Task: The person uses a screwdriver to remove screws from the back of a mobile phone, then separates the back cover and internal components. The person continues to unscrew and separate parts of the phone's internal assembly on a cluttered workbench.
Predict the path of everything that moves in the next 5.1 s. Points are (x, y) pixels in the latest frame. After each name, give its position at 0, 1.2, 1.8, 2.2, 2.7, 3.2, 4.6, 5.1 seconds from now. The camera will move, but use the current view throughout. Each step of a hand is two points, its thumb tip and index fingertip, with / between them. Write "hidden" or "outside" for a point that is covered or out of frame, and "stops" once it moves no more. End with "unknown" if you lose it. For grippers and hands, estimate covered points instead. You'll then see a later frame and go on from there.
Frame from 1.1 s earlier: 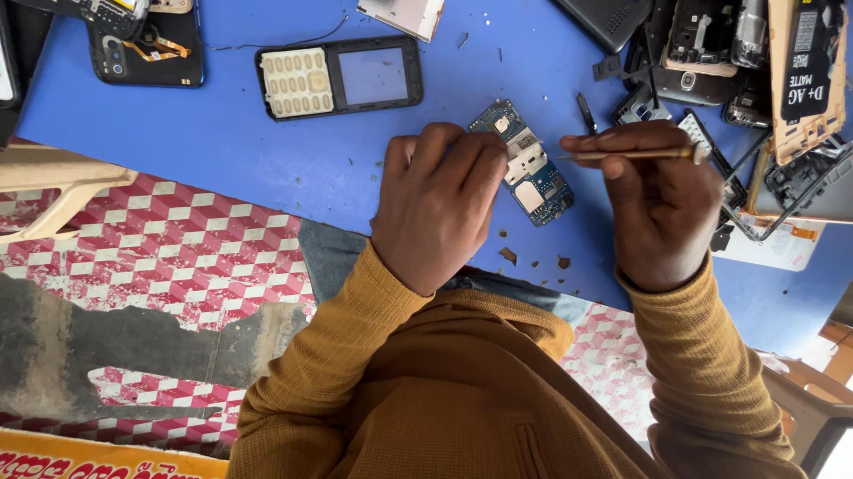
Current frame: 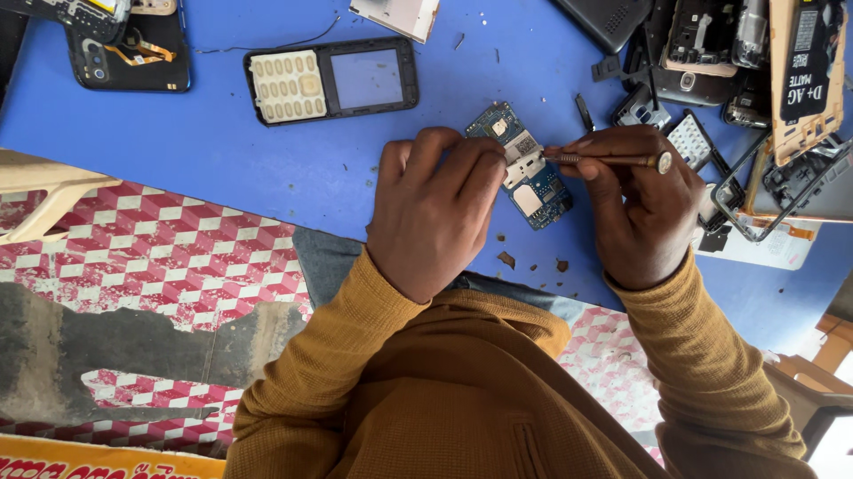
small brass-colored screwdriver: (606, 160) (608, 174) (592, 196) (592, 197) (593, 196) (603, 194) (587, 213) (596, 215)
left hand: (494, 173)/(495, 161) (509, 195)/(513, 168) (514, 200)/(511, 167) (516, 200)/(513, 167) (515, 202)/(513, 167) (522, 214)/(519, 172) (518, 237)/(518, 195) (527, 229)/(524, 192)
right hand: (582, 154)/(587, 158) (581, 173)/(582, 172) (564, 196)/(576, 198) (565, 196)/(575, 197) (565, 195)/(577, 194) (578, 199)/(583, 192) (567, 222)/(571, 208) (572, 229)/(584, 217)

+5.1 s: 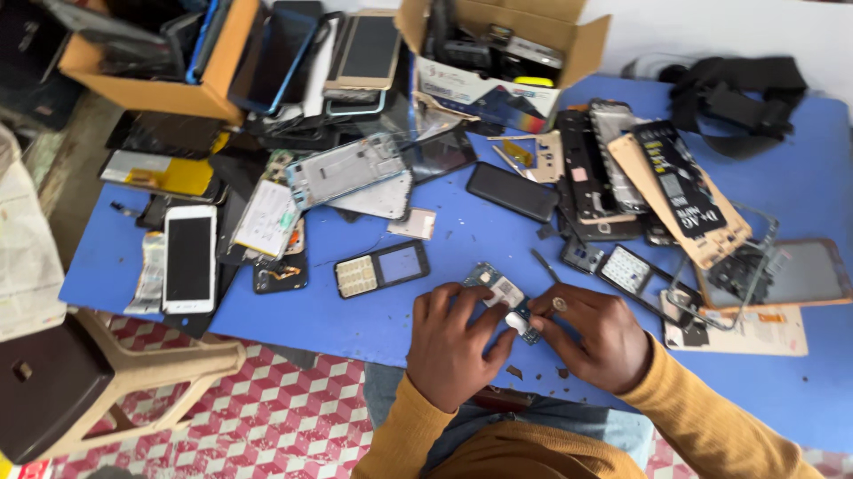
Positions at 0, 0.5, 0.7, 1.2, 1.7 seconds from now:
small brass-colored screwdriver: (546, 313) (547, 316) (550, 314) (548, 280) (536, 281)
left hand: (511, 332)/(501, 308) (505, 326)/(496, 299) (497, 318)/(488, 299) (495, 322)/(485, 312) (502, 322)/(490, 319)
right hand: (534, 324)/(540, 315) (536, 327)/(544, 317) (541, 322)/(545, 314) (541, 294)/(558, 298) (538, 290)/(552, 286)

